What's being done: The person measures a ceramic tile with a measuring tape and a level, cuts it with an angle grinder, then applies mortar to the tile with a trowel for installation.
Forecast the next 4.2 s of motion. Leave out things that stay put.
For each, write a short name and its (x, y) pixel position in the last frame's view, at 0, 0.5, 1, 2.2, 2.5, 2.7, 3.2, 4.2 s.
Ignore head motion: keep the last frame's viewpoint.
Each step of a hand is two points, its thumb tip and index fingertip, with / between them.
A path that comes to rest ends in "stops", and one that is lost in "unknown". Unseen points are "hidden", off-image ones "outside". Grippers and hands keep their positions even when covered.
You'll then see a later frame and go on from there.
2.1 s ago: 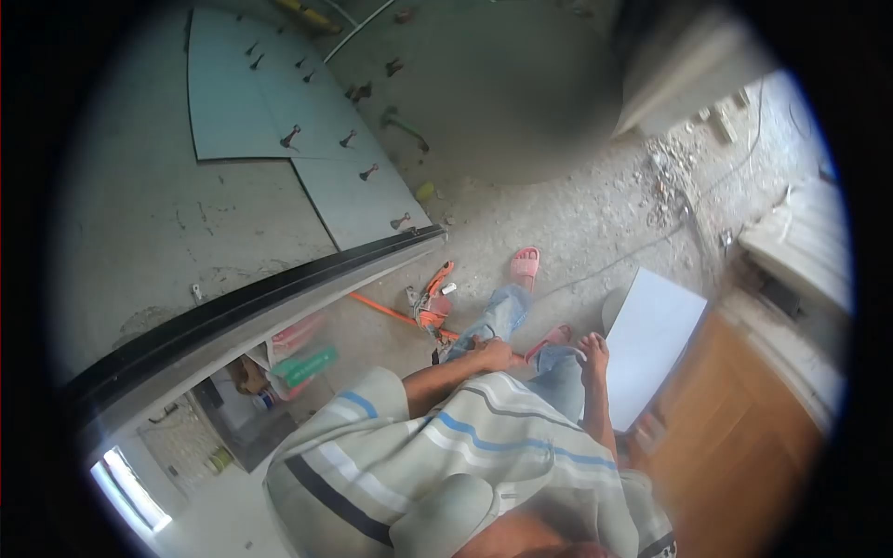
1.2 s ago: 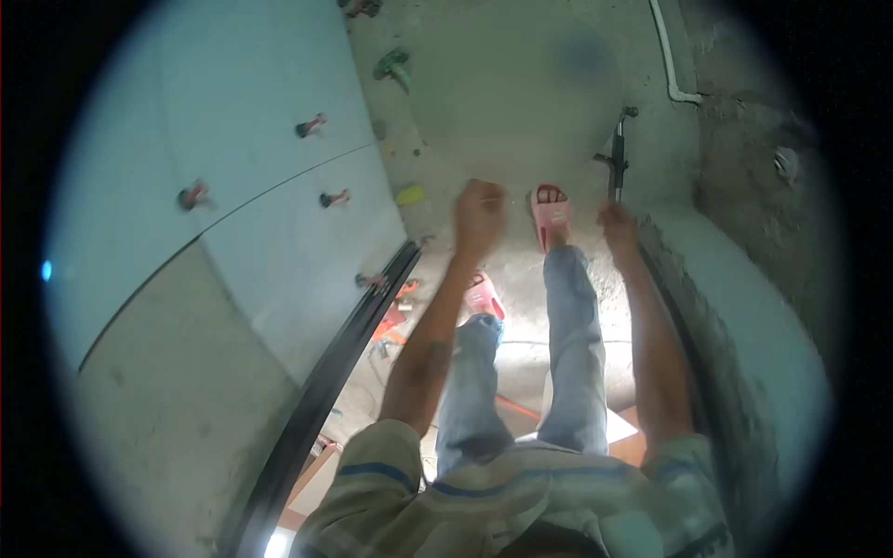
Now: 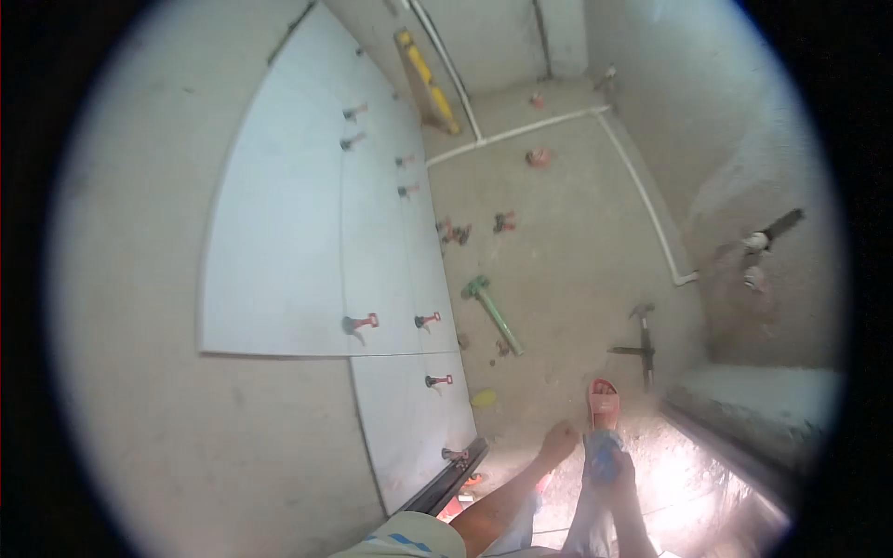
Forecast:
blue tape measure with yellow blade: (603, 453) outside outside outside stops
left hand: (575, 434)/(573, 437) outside outside outside outside outside outside outside
right hand: (618, 452)/(608, 449) outside outside outside stops

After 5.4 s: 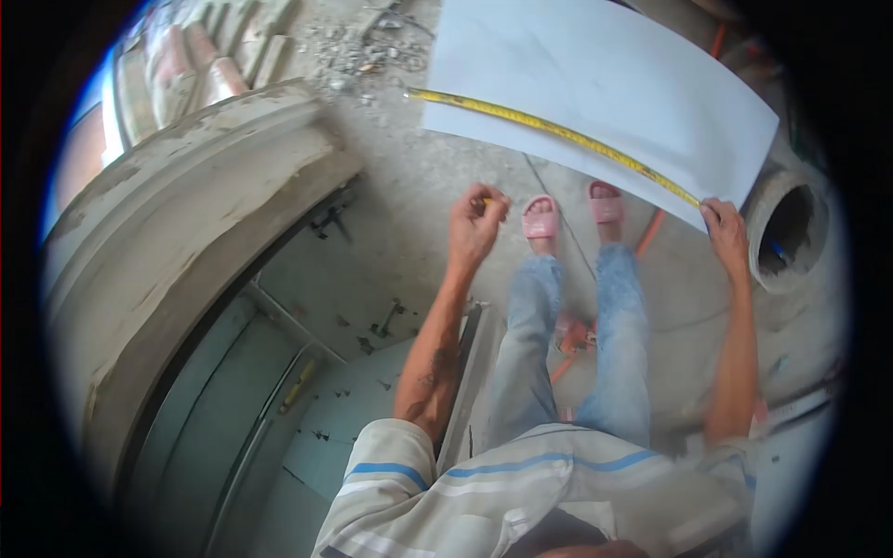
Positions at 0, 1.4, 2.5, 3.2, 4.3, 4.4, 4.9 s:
blue tape measure with yellow blade: (565, 133) (587, 143) (542, 148) (480, 369) (413, 331) (413, 329) (421, 322)
small yellow pencil: (490, 204) (614, 165) hidden hidden hidden hidden hidden
left hand: (507, 201)/(505, 201) (622, 167)/(620, 164) (511, 291)/(522, 301) (470, 396)/(455, 360) (401, 336)/(412, 343) (401, 334)/(412, 341) (412, 324)/(421, 330)
right hand: (707, 207)/(708, 204) (718, 205)/(720, 200) (684, 281)/(683, 261) (442, 381)/(446, 337) (245, 441)/(252, 445) (252, 432)/(259, 437) (311, 377)/(315, 372)

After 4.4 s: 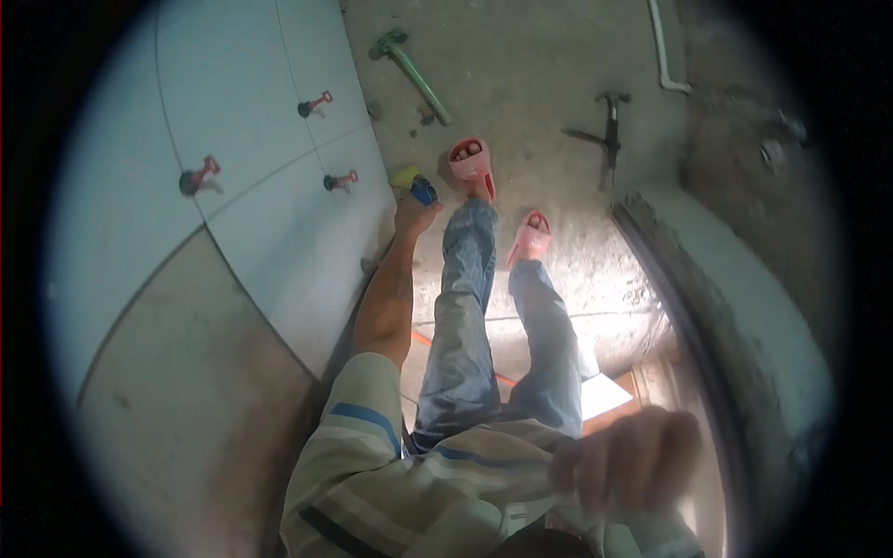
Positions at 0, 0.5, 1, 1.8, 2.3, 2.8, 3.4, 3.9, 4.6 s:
blue tape measure with yellow blade: (423, 190) (396, 135) stops
yellow spirit level: hidden hidden hidden hidden hidden hidden hidden outside (566, 552)
left hand: (438, 206)/(408, 193) (413, 157)/(397, 160) (435, 135)/(429, 141) outside outside outside outside (680, 71)/(644, 119) (544, 413)/(550, 437)
right hand: (694, 470)/(653, 484) (526, 219)/(529, 236) (565, 75)/(600, 77) outside unknown

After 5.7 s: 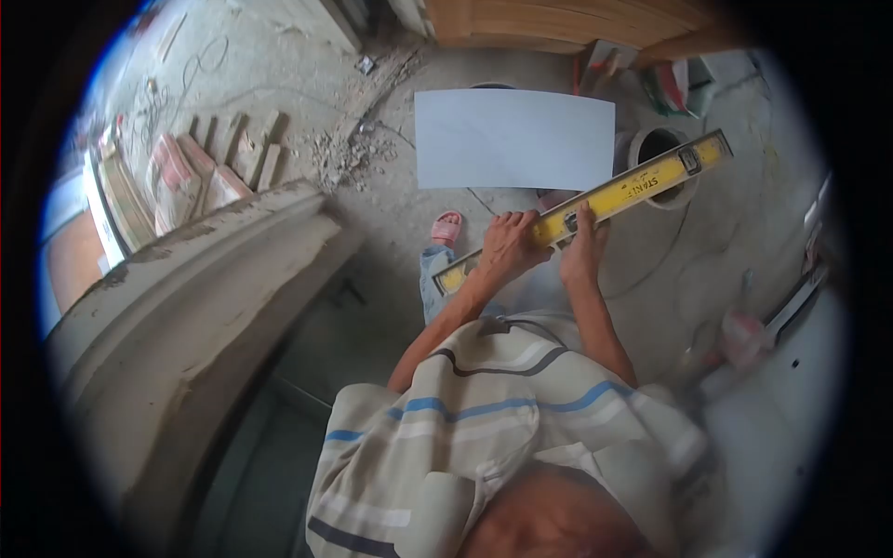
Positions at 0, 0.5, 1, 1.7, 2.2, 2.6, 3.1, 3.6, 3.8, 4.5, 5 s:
yellow spirit level: (583, 212) (565, 161) (554, 145) (555, 144) (558, 145) (554, 147) (554, 147) (553, 147) stops
left hand: (543, 253)/(535, 220) (552, 197)/(546, 191) (537, 194)/(532, 192) (536, 192)/(533, 189) (536, 192)/(533, 189) (536, 193)/(533, 189) (536, 193)/(532, 190) (536, 192)/(532, 189) (536, 193)/(533, 190) (513, 203)/(513, 200) (530, 190)/(527, 186)
right hand: (589, 203)/(594, 200) (557, 125)/(558, 133) (544, 122)/(549, 115) (544, 121)/(549, 114) unknown

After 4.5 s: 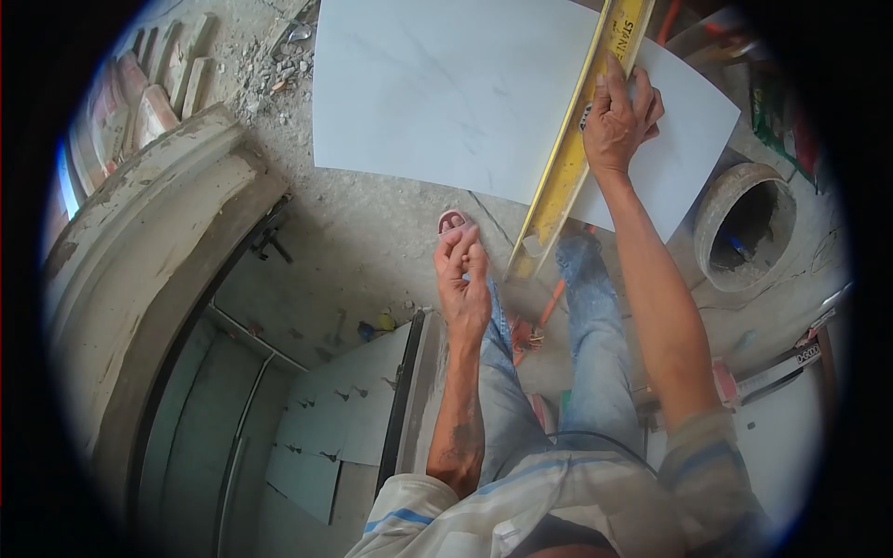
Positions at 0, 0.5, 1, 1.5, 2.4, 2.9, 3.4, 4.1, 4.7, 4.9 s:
yellow spirit level: (582, 123) (584, 121) (590, 112) (591, 112) (588, 114) (591, 112) (580, 138) (382, 320) (358, 380) (364, 378)
left hand: (475, 248)/(479, 236) (520, 222)/(517, 211) (574, 92)/(572, 89) (599, 36)/(594, 34) (535, 198)/(536, 190) (596, 35)/(591, 31) (487, 301)/(484, 290) (405, 361)/(373, 359) (368, 386)/(352, 385) (374, 385)/(358, 384)
right hand: (596, 84)/(600, 60) (596, 83)/(600, 60) (595, 86)/(603, 56) (596, 91)/(605, 57) (600, 83)/(603, 56) (592, 87)/(603, 56) (608, 84)/(621, 55) (364, 344)/(344, 315) (482, 279)/(489, 252) (506, 289)/(516, 263)

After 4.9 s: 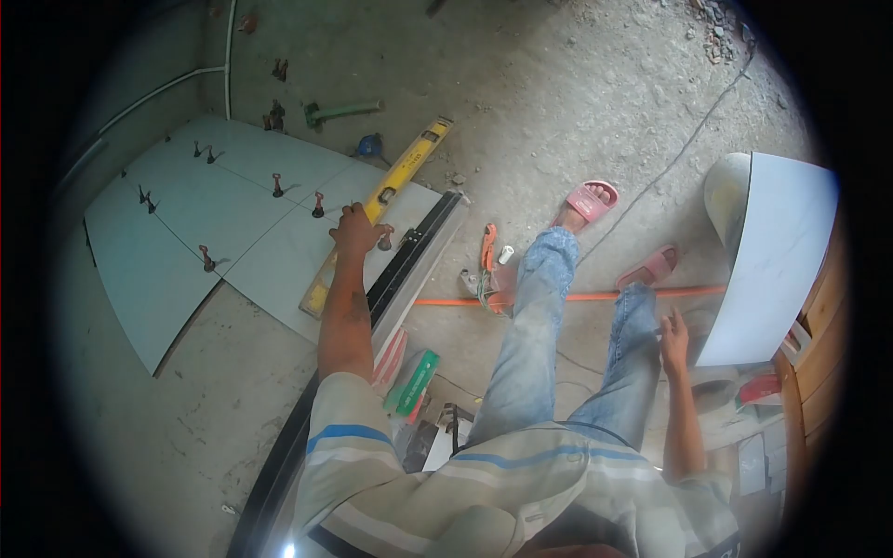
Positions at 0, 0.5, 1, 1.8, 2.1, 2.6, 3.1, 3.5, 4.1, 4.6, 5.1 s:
large white ceramic tile: (776, 259) (776, 259) (776, 259) (827, 279) hidden hidden hidden hidden hidden hidden hidden
left hand: (388, 232)/(358, 208) (479, 199)/(462, 186) (708, 191)/(691, 158) unknown
right hand: (664, 318)/(671, 305) (669, 323)/(672, 315) (725, 361)/(715, 365) (754, 425)/(742, 407) (798, 373)/(798, 340) unknown

